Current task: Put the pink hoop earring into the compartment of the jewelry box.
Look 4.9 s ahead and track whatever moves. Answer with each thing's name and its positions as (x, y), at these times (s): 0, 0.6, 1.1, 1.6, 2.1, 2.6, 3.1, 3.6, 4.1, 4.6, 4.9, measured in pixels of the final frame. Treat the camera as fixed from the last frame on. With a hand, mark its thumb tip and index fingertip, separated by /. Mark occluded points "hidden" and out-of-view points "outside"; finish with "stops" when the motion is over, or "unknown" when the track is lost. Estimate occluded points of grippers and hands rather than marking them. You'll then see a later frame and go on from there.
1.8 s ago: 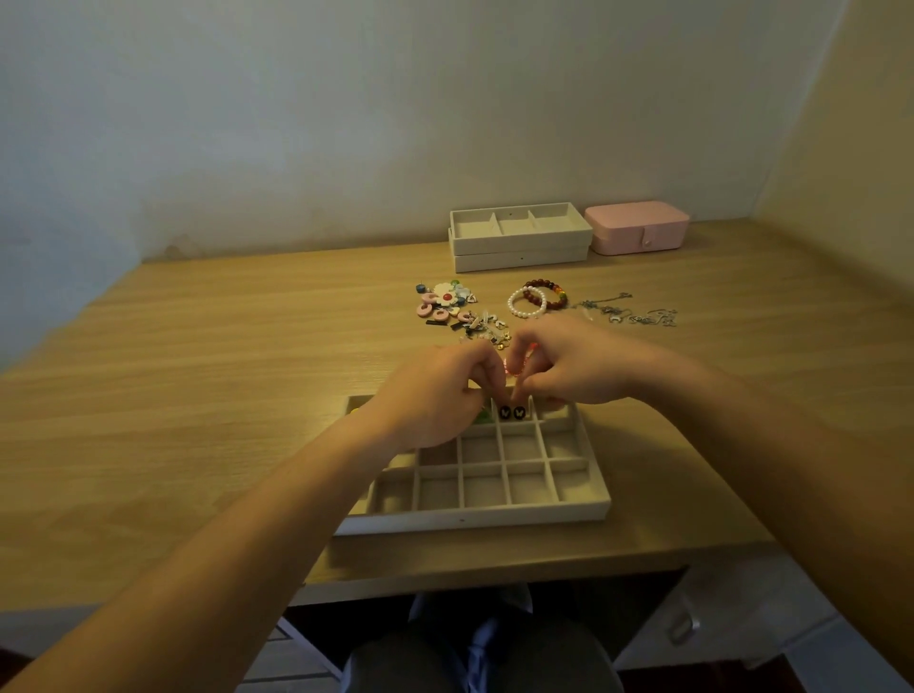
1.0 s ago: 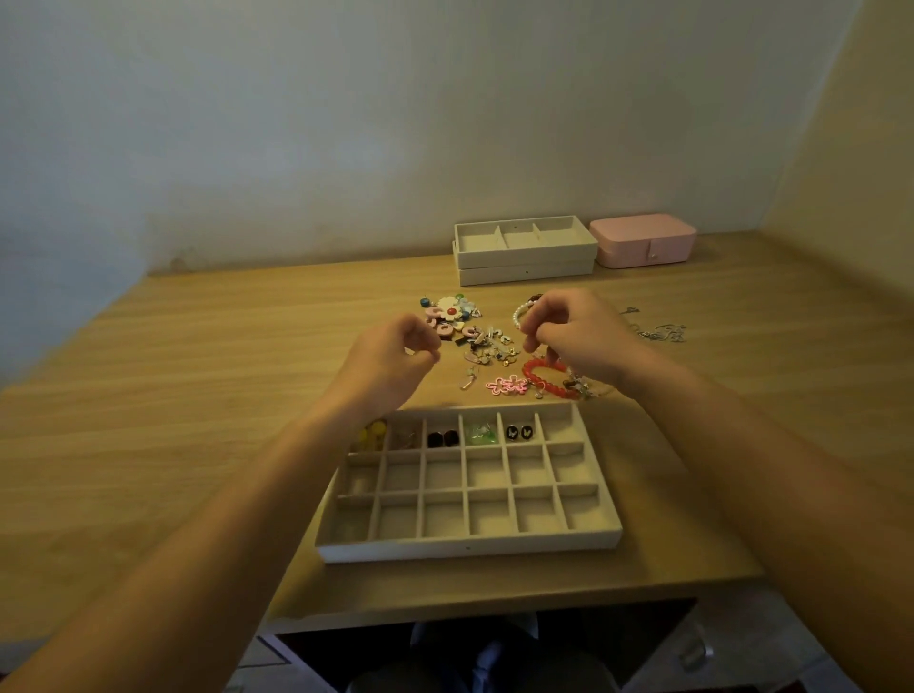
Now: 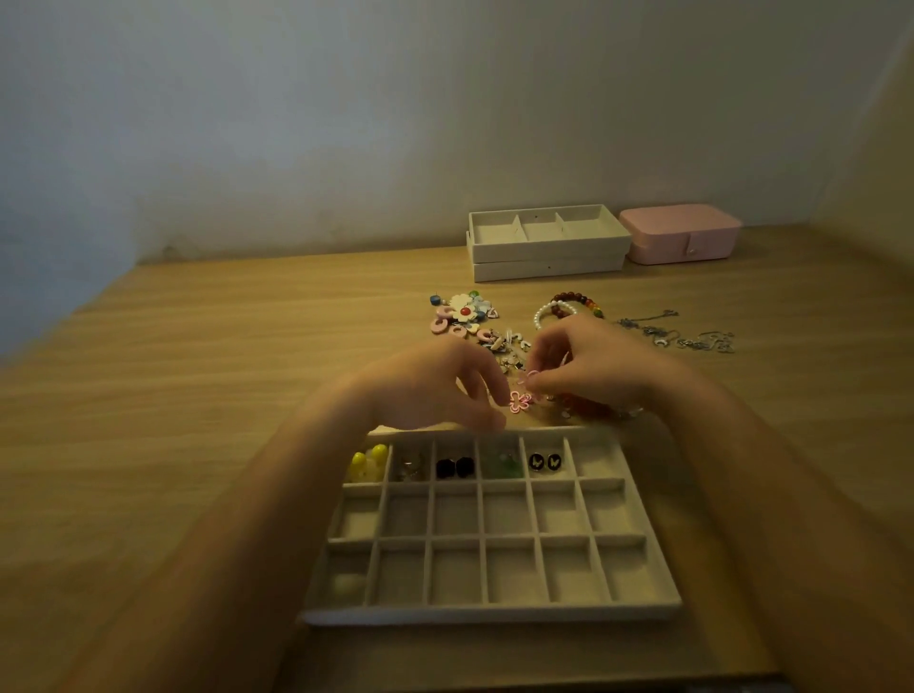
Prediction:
white compartment jewelry tray: (488, 522) (412, 492) (363, 443) stops
pink flower earring: (531, 379) (505, 353) (475, 328) (489, 289) (458, 314) (464, 341) (470, 340) (468, 370) (471, 395) (476, 400) (475, 402)
left hand: (505, 418)/(510, 401) (435, 410)/(448, 406) (448, 342)/(458, 328) (477, 304)/(472, 295) (445, 297)/(460, 280) (463, 316)/(451, 278) (468, 321)/(461, 304) (467, 362)/(470, 349) (472, 390)/(471, 364) (461, 384)/(475, 380) (451, 386)/(473, 390)
right hand: (522, 383)/(525, 379) (504, 344)/(506, 340) (483, 319)/(474, 323) (488, 298)/(489, 296) (476, 317)/(474, 303) (466, 312)/(463, 295) (478, 312)/(471, 308) (476, 348)/(474, 347) (474, 383)/(468, 378) (473, 387)/(469, 387) (480, 385)/(468, 393)

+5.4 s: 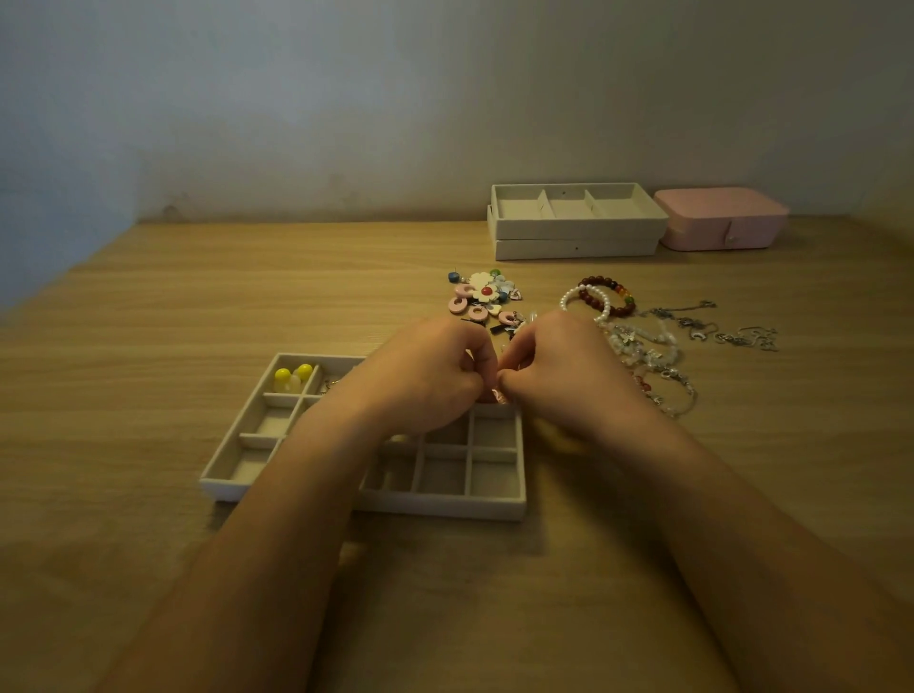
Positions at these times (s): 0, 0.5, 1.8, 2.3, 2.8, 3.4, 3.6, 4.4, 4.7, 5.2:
pink flower earring: (541, 386) (541, 386) (541, 386) (540, 381) (523, 313) (528, 297) (525, 297) (491, 328) (499, 366) (497, 393)
left hand: (478, 378)/(496, 384) (471, 374)/(494, 381) (501, 371)/(516, 370) (469, 358)/(489, 355) (517, 335)/(517, 307) (515, 310)/(509, 297) (506, 300)/(500, 296) (485, 293)/(502, 278) (492, 339)/(497, 334) (491, 360)/(496, 361)
right hand: (504, 376)/(488, 377) (504, 381)/(500, 367) (538, 343)/(526, 344) (522, 390)/(536, 381) (522, 304)/(523, 306) (530, 282)/(513, 291) (531, 285)/(512, 288) (502, 325)/(500, 316) (506, 356)/(494, 353) (491, 377)/(489, 353)

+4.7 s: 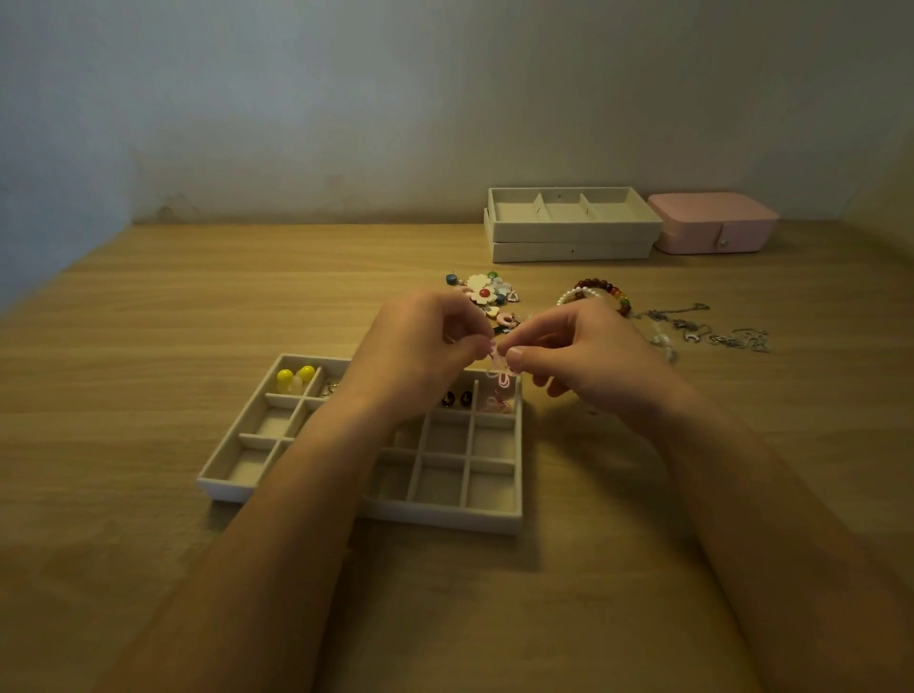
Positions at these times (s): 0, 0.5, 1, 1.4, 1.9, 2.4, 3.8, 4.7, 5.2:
pink flower earring: (500, 367) (497, 394) (495, 399) (500, 402) (501, 405) (504, 408) (503, 406) (552, 413) (552, 413)
left hand: (492, 341)/(497, 336) (490, 361)/(495, 363) (495, 375)/(499, 374) (493, 375)/(499, 372) (501, 376)/(502, 376) (510, 379)/(500, 376) (488, 374)/(507, 392) (478, 360)/(500, 375) (454, 364)/(461, 366)
right hand: (506, 357)/(494, 355) (491, 378)/(489, 354) (495, 387)/(486, 353) (503, 357)/(485, 332) (513, 341)/(493, 303) (515, 335)/(492, 295) (514, 333)/(500, 284) (519, 321)/(504, 283) (510, 364)/(503, 368)

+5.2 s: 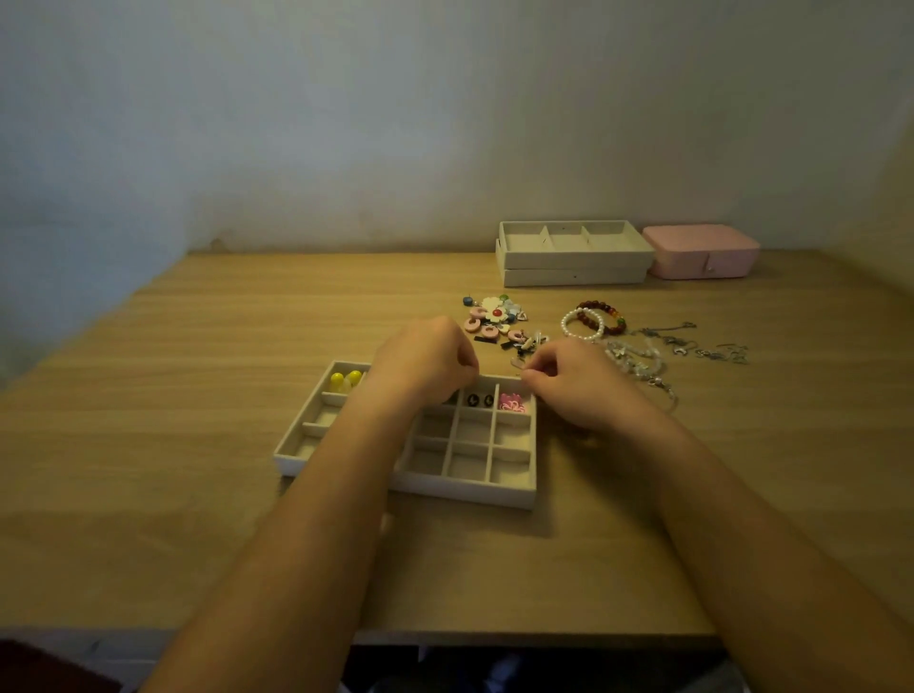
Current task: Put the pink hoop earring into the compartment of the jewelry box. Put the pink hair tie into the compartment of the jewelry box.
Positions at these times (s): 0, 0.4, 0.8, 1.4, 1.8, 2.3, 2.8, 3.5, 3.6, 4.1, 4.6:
white compartment jewelry tray: (416, 432) (465, 439) (465, 443) (465, 443) (465, 443) (465, 443) (460, 441) (488, 446) stops
pink hoop earring with white heart: (488, 332) hidden hidden hidden (470, 301) (458, 326) (364, 389) (378, 410) (376, 416) (374, 422) (384, 426)
left hand: (471, 369)/(477, 371) (508, 371)/(513, 376) (454, 315)/(459, 322) (437, 305)/(441, 313) (464, 323)/(447, 295) (445, 326)/(441, 320) (369, 380)/(378, 365) (391, 405)/(390, 366) (386, 411)/(386, 364) (378, 422)/(374, 383) (394, 427)/(393, 390)
right hand: (520, 370)/(514, 373) (563, 368)/(558, 378) (492, 323)/(485, 316) (499, 303)/(496, 300) (478, 278)/(474, 282) (462, 310)/(458, 318) (342, 484)/(384, 424) (392, 365)/(398, 361) (374, 377)/(384, 378) (381, 399)/(385, 401) (391, 414)/(395, 415)

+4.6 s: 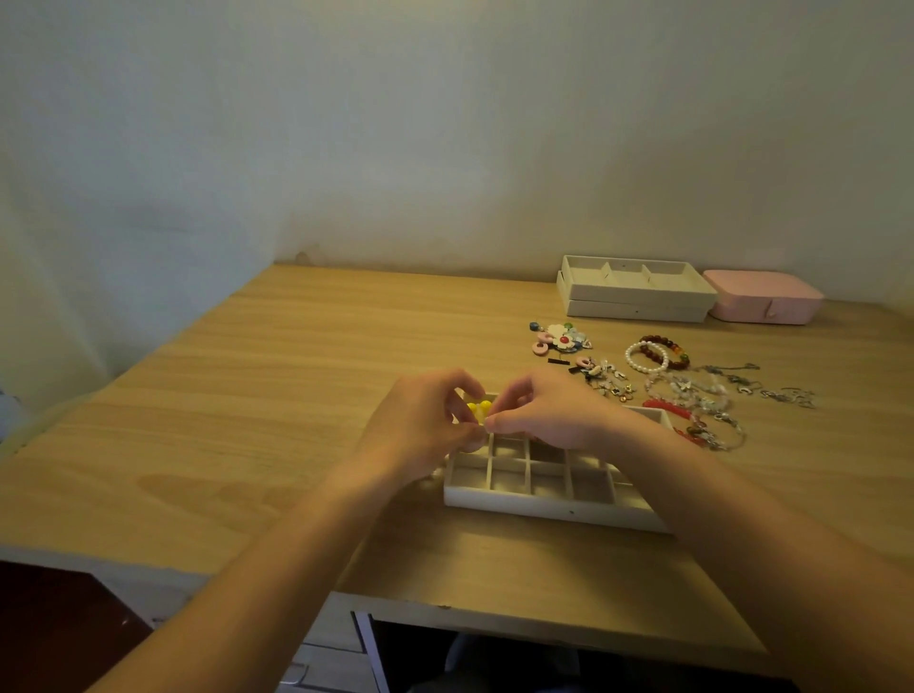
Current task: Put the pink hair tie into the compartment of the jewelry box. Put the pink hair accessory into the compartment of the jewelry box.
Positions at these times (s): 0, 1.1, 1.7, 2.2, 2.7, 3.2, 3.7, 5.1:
pink hoop earring with white heart: (476, 432) (472, 440) (475, 443) (476, 444) (482, 449) stops
pink hoop earring with white heart: (544, 337) (544, 337) (544, 337) (544, 337) (545, 336) (546, 334) (537, 336) (499, 382)
left hand: (482, 434)/(484, 401) (446, 432)/(475, 409) (439, 403)/(459, 387) (443, 408)/(460, 401) (468, 367)/(475, 365) (495, 314)/(501, 313) (497, 319)/(507, 314) (483, 367)/(491, 363)
right hand: (481, 422)/(483, 424) (475, 427)/(476, 430) (476, 430)/(475, 426) (469, 425)/(484, 423) (532, 353)/(532, 365) (537, 334)/(542, 329) (542, 315)/(548, 328) (502, 392)/(499, 369)

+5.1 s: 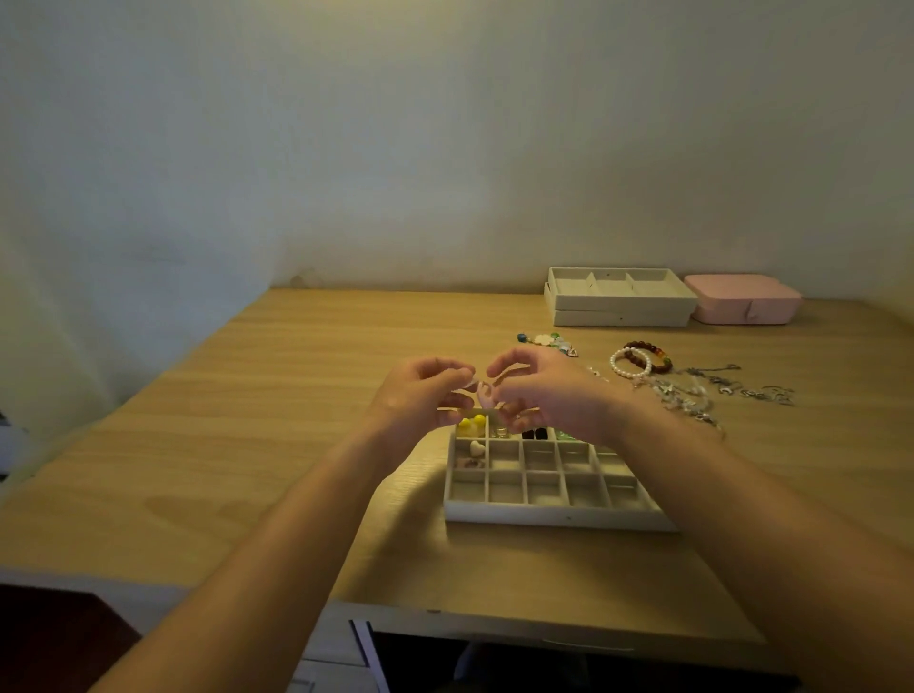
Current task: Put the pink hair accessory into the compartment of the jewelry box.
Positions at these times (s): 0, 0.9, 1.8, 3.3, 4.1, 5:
pink hoop earring with white heart: (484, 394) (479, 449) (470, 453) (472, 457) (487, 467) (487, 467)
pink hoop earring with white heart: hidden hidden (524, 389) (524, 389) (524, 389) (513, 357)
left hand: (468, 380)/(476, 376) (471, 442)/(471, 428) (468, 446)/(470, 435) (458, 435)/(460, 432) (496, 367)/(495, 371) (510, 357)/(505, 342)
right hand: (488, 403)/(484, 381) (476, 452)/(472, 446) (474, 451)/(470, 452) (492, 435)/(470, 444) (540, 366)/(522, 360) (518, 345)/(514, 343)

